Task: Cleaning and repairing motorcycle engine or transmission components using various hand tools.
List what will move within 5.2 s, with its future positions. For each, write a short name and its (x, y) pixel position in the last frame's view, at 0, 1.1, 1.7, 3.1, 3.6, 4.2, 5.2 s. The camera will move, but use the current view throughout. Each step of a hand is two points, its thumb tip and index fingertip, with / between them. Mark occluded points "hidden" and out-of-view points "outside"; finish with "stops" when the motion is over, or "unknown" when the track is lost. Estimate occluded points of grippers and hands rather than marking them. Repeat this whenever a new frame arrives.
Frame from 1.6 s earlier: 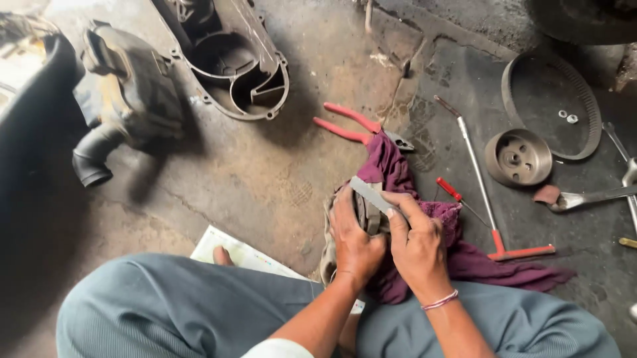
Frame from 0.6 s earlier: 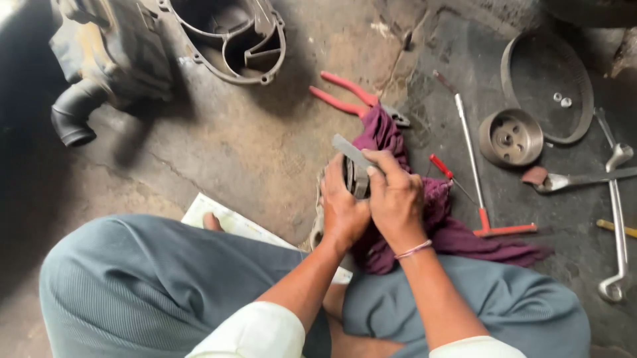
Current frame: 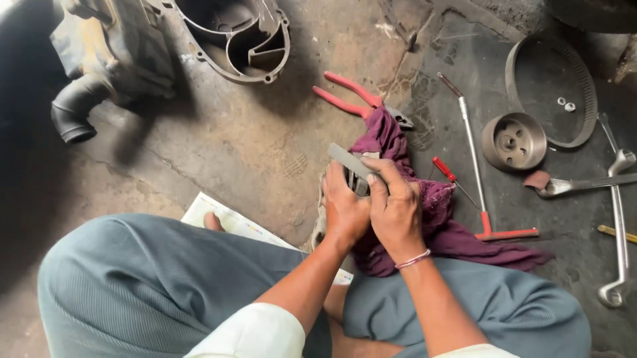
flat metal file: (353, 164) (363, 159) (363, 150) (402, 141) (396, 133) (343, 155) hidden
round clutch shoe assembly: (356, 181) (358, 178) (355, 172) (388, 187) (353, 171) (348, 180) hidden
left hand: (378, 182)/(346, 158) (378, 181)/(341, 145) (380, 180)/(340, 148) (380, 170)/(377, 147) (362, 184)/(338, 141) (364, 178)/(333, 157) unknown
right hand: (374, 184)/(367, 170) (380, 172)/(377, 158) (378, 175)/(377, 158) (406, 158)/(408, 148) (410, 150)/(410, 140) (361, 167)/(356, 151) unknown

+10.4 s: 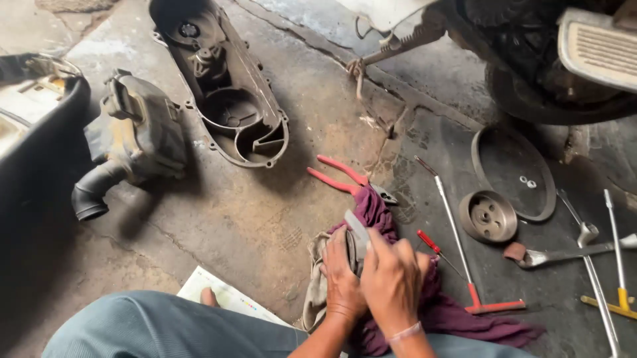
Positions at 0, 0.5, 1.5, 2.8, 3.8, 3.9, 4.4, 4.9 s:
flat metal file: (358, 231) (362, 249) (405, 227) (398, 212) (344, 259) (342, 258) (336, 259) (329, 248)
round clutch shoe assembly: (354, 251) (355, 261) (352, 256) (346, 246) (328, 269) stops
left hand: (375, 270)/(341, 238) (376, 268)/(340, 236) (373, 266)/(336, 235) (366, 260)/(344, 226) (329, 277)/(323, 259) (327, 278)/(321, 259) (323, 278)/(316, 257) (328, 281)/(309, 257)
right hand: (370, 260)/(372, 240) (371, 273)/(377, 251) (413, 240)/(413, 231) (423, 228)/(417, 225) (356, 271)/(355, 251) (354, 270)/(352, 250) (352, 273)/(349, 257) (346, 267)/(345, 257)

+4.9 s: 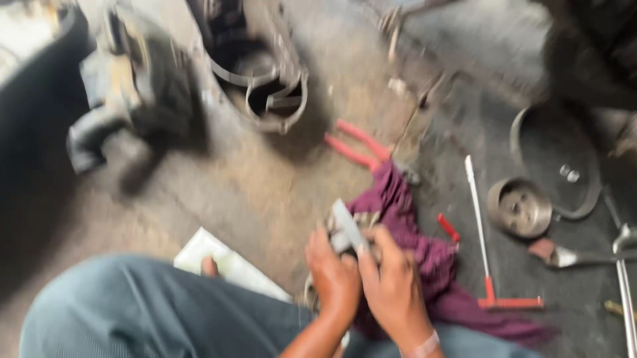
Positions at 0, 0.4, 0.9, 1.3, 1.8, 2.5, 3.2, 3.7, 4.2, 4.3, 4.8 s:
flat metal file: (351, 229) (365, 246) (365, 242) (415, 205) (434, 197) (410, 191) (370, 226) (359, 225) (361, 218) (355, 211) (368, 232)
round clutch shoe assembly: (344, 244) (349, 245) (356, 252) (360, 242) (396, 255) (371, 243) (352, 238) stops
left hand: (342, 260)/(325, 232) (346, 258)/(330, 228) (350, 263)/(334, 234) (348, 262)/(335, 233) (384, 254)/(371, 242) (360, 254)/(356, 238) (342, 252)/(338, 228) (341, 255)/(335, 225) (345, 252)/(337, 219) (347, 254)/(338, 223) (345, 250)/(331, 220)
right hand: (368, 252)/(368, 241) (375, 259)/(373, 244) (378, 259)/(379, 240) (412, 227)/(415, 214) (422, 220)/(417, 217) (408, 215)/(402, 218) (389, 249)/(388, 221) (378, 248)/(374, 227) (377, 248)/(373, 226) (377, 243)/(374, 224) (378, 251)/(373, 229)

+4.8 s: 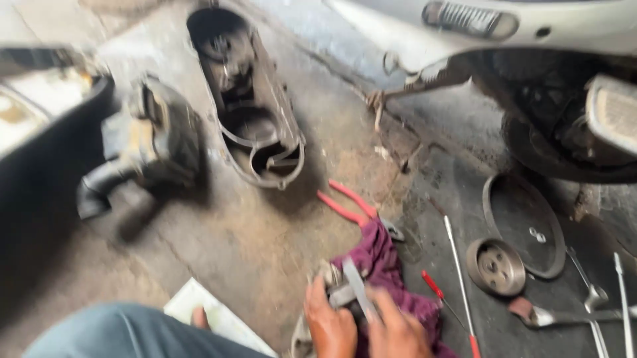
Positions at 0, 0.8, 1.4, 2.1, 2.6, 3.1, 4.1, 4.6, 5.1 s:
flat metal file: (359, 289) (356, 296) (358, 297) (377, 272) (388, 257) (400, 263) (376, 257) (360, 269) (366, 288)
round clutch shoe assembly: (344, 296) (346, 312) (343, 306) (346, 303) (349, 302) (390, 311) (353, 290) (352, 287) (353, 293)
left hand: (337, 308)/(323, 276) (336, 321)/(324, 290) (333, 315)/(316, 286) unknown

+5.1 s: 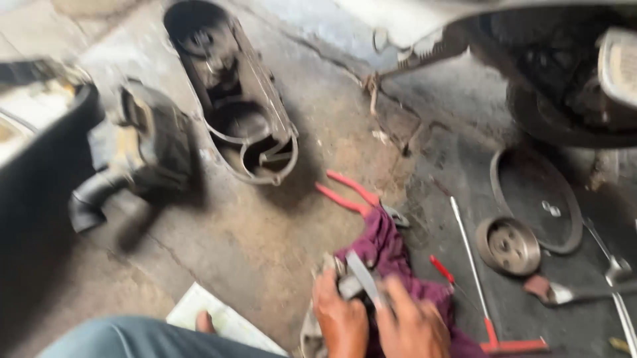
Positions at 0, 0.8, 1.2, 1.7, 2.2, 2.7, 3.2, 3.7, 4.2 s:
flat metal file: (365, 280) (366, 282) (359, 254) (401, 245) (415, 244) (522, 227) outside outside hidden
round clutch shoe assembly: (353, 286) (357, 291) (356, 279) (361, 279) (391, 305) (344, 270) (478, 307) (506, 258) (505, 263)
purple and beige rag: (398, 271) (398, 271) (398, 271) (398, 271) (398, 271) (398, 271) (398, 271) (398, 271) outside
left hand: (347, 297)/(335, 270) (349, 301)/(339, 271) (354, 295)/(339, 264) (357, 289)/(352, 278) (378, 305)/(373, 288) (345, 255)/(325, 253) (450, 282)/(436, 273) (453, 244)/(443, 245) (410, 300)/(394, 286)
right hand: (374, 301)/(376, 279) (379, 295)/(377, 276) (380, 291)/(379, 273) (407, 269)/(408, 258) (422, 269)/(425, 256) (520, 257)/(529, 246) outside outside (535, 276)/(547, 267)

